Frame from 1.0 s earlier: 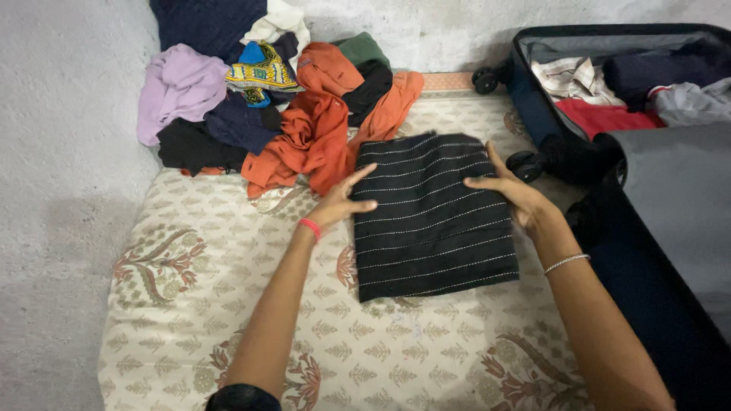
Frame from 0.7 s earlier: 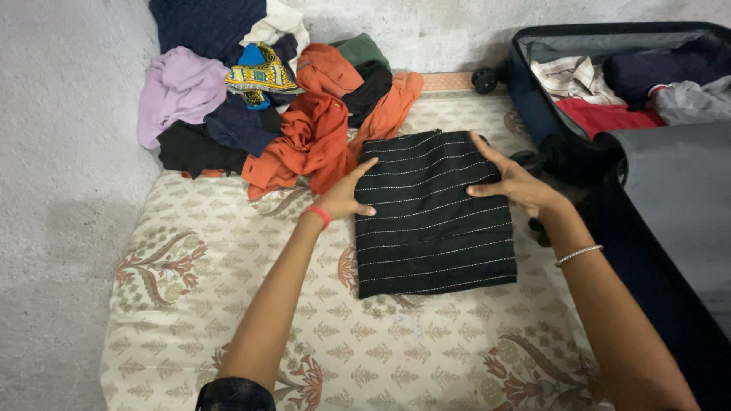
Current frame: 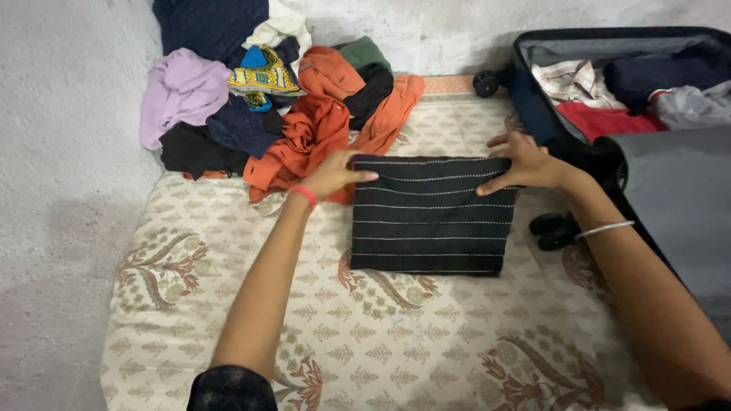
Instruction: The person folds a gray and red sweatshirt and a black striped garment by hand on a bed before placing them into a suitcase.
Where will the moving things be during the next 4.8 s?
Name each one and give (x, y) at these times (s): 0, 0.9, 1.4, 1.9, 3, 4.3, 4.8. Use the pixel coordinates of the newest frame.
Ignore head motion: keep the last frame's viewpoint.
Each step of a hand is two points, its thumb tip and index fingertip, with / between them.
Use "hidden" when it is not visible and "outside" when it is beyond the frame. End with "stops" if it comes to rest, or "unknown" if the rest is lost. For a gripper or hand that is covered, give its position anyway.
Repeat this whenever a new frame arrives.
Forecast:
black striped garment: (432, 215) (422, 213) (416, 218) (418, 215) (596, 64) (555, 81) (588, 84)
left hand: (376, 177)/(371, 162) (426, 189)/(421, 164) (393, 189)/(376, 165) (373, 203)/(349, 189) (547, 61)/(546, 35) (513, 44)/(543, 20) (539, 65)/(539, 59)
right hand: (484, 194)/(491, 161) (429, 189)/(445, 160) (437, 198)/(465, 171) (461, 197)/(488, 189) (655, 40)/(665, 11) (567, 70)/(570, 43) (523, 98)/(525, 79)

